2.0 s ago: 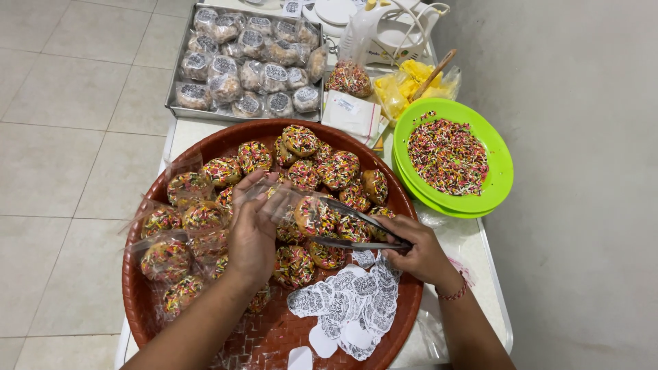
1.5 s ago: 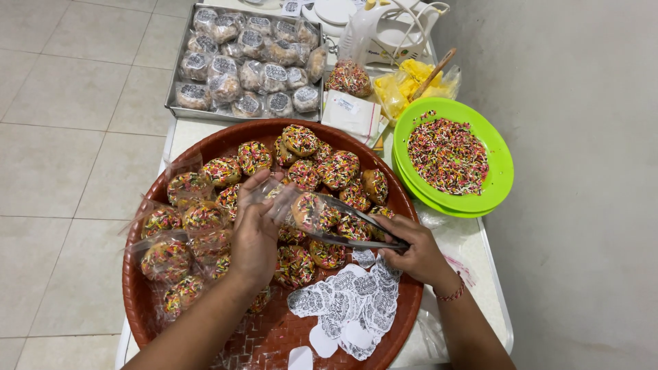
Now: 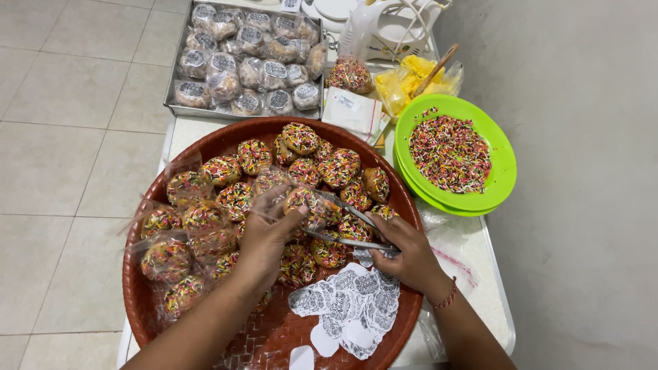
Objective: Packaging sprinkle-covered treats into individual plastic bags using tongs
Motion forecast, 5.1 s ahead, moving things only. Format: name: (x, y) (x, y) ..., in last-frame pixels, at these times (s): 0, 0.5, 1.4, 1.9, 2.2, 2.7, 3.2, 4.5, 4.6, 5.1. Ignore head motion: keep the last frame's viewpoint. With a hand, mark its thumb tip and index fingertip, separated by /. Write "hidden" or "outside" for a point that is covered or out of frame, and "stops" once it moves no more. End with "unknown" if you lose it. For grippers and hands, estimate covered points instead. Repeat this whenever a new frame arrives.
sprinkle-covered donut: (305, 208) (285, 197) (303, 205) (308, 202) (308, 199) (304, 201) (306, 200) (280, 191) (281, 190) (302, 192)
clear plastic bag: (291, 202) (268, 196) (290, 195) (295, 193) (297, 190) (298, 194) (306, 195) (287, 194) (288, 193) (303, 200)
left hand: (304, 205)/(285, 186) (281, 196)/(263, 182) (299, 203)/(283, 186) (300, 200)/(292, 179) (303, 205)/(290, 182) (315, 212)/(292, 185) (325, 218)/(310, 189) (303, 205)/(262, 184) (303, 205)/(260, 183) (306, 217)/(283, 182)
right hand: (372, 249)/(371, 215) (381, 249)/(380, 211) (386, 247)/(373, 225) (388, 244)/(374, 221) (390, 245)/(377, 224) (389, 246)/(378, 225) (389, 247)/(377, 225) (375, 245)/(377, 211) (374, 245)/(375, 211) (365, 247)/(369, 208)

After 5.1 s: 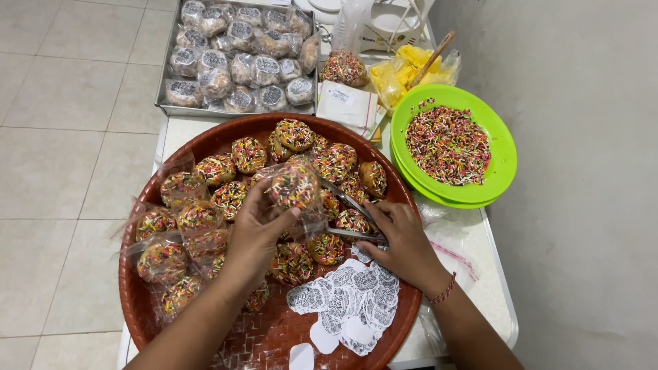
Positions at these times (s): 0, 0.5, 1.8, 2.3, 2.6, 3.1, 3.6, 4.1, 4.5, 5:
metal tongs: (350, 217) (347, 214) (345, 215) (343, 216) (344, 214) (341, 215) (346, 212) (354, 232) (339, 267) (332, 267)
sprinkle-covered donut: (294, 187) (323, 267) (236, 341) (231, 339) stops
clear plastic bag: (295, 195) (323, 270) (233, 343) (226, 340) stops
left hand: (298, 212)/(275, 178) (304, 293)/(326, 246) (243, 309)/(245, 274) (407, 318)/(399, 305) (411, 343)/(394, 327) (408, 340)/(389, 333) (412, 340)/(393, 336) (416, 350)/(393, 346) (418, 359)/(399, 348) (422, 364)/(400, 351)
right hand: (361, 241)/(363, 201) (365, 232)/(367, 201) (365, 229)/(364, 203) (366, 228)/(366, 204) (364, 231)/(365, 205) (354, 241)/(359, 202) (362, 231)/(362, 199) (373, 254)/(367, 219) (355, 287)/(347, 248) (349, 286)/(339, 251)

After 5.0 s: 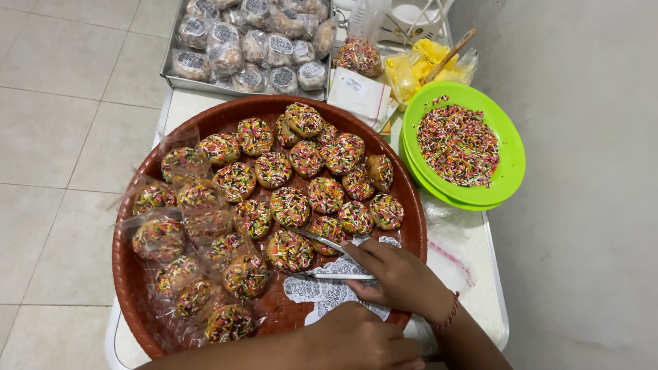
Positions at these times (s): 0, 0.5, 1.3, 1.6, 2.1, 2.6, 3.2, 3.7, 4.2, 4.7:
metal tongs: (334, 260) (362, 209) (409, 209) (345, 220) (327, 208) (329, 207) (319, 206) (310, 155) (319, 188) (292, 218)
sprinkle-covered donut: (290, 250) (324, 188) (341, 194) stops
sprinkle-covered donut: (290, 207) (290, 207) (290, 207) (290, 207) (290, 207) (288, 207) (288, 208) (273, 146) (270, 151) (270, 151)
left hand: (420, 364)/(397, 349) (423, 362)/(396, 353) (409, 365)/(387, 363) (404, 358)/(390, 363) (406, 365)/(396, 367) (409, 363)/(392, 365) outside/(397, 368) (414, 369)/outside (414, 369)/(400, 369) (413, 369)/outside
right hand: (349, 280)/(343, 244) (380, 235)/(386, 202) (426, 239)/(429, 203) (362, 245)/(358, 206) (333, 229)/(325, 197) (344, 228)/(336, 193) (329, 224)/(325, 198) (320, 176)/(320, 142) (334, 211)/(331, 170) (310, 232)/(297, 203)

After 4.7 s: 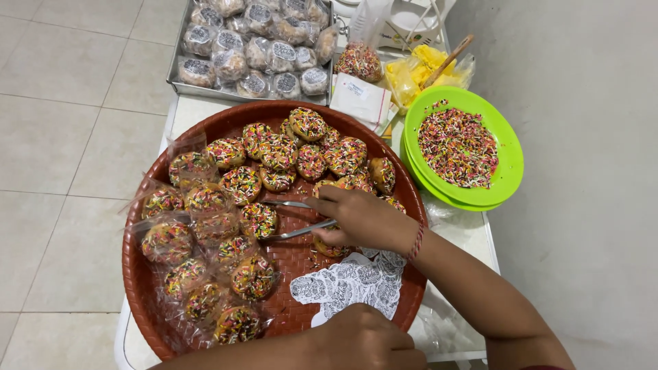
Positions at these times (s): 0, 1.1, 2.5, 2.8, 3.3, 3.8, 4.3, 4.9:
metal tongs: (300, 218) (376, 138) (276, 190) (290, 194) (393, 165) (347, 169) (258, 151) (282, 110)
sprinkle-covered donut: (258, 220) (348, 127) stops
sprinkle-covered donut: (241, 185) (241, 185) (245, 188) (249, 187) (354, 143) (317, 156) stops
sprinkle-covered donut: (225, 153) (225, 153) (225, 153) (225, 153) (225, 153) (225, 153) (225, 153) (248, 112)
left hand: (422, 361)/(395, 363) (417, 359)/(391, 362) (417, 360)/(408, 359) (417, 361)/(408, 361) (419, 360)/(391, 365) (416, 359)/(400, 361) (412, 362)/(389, 361) (411, 360)/(391, 360)
right hand: (317, 231)/(305, 203) (387, 155)/(395, 143) (296, 212)/(290, 179) (309, 216)/(307, 184) (413, 187)/(419, 155) (363, 194)/(367, 156) (283, 169)/(278, 137) (304, 125)/(296, 100)

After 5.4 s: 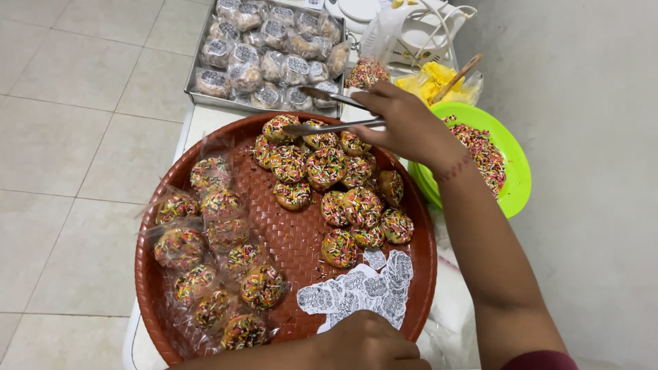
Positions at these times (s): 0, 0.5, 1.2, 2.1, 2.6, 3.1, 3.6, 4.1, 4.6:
metal tongs: (336, 113) (361, 248) (342, 296) (340, 292) (351, 300) (348, 302) (333, 289) (327, 282) (338, 297)
left hand: (423, 367)/(404, 369) (233, 155)/(227, 155) (188, 165)/(170, 167) (194, 154)/(189, 150) (330, 264)/(330, 257) (359, 244)/(357, 242) (336, 240)/(337, 236) stops
right hand: (355, 131)/(352, 97) (383, 276)/(386, 229) (355, 310)/(358, 286) (332, 306)/(346, 272) (443, 268)/(441, 258) (327, 312)/(345, 284) (325, 308)/(331, 287) (312, 302)/(326, 284) (401, 286)/(411, 282)

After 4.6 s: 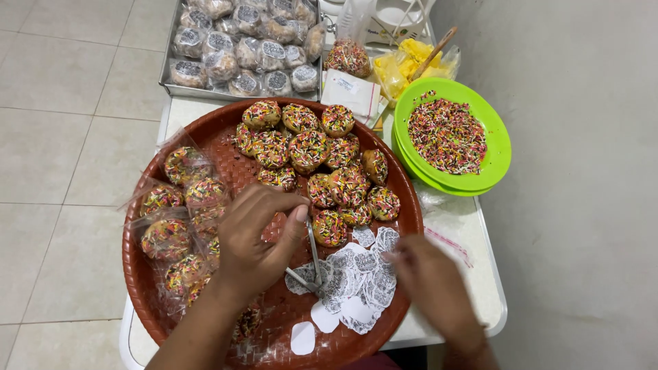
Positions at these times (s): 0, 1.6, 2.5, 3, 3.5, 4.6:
clear plastic bag: (442, 262) (356, 229) (346, 206) (341, 207) stops
left hand: (303, 209)/(305, 206) (338, 228)/(342, 211) (325, 208)/(332, 193) (323, 206)/(331, 192) (324, 208)/(332, 189) (323, 212)/(328, 187)
right hand: (385, 257)/(395, 254) (367, 225)/(364, 221) (394, 198)/(407, 174) unknown

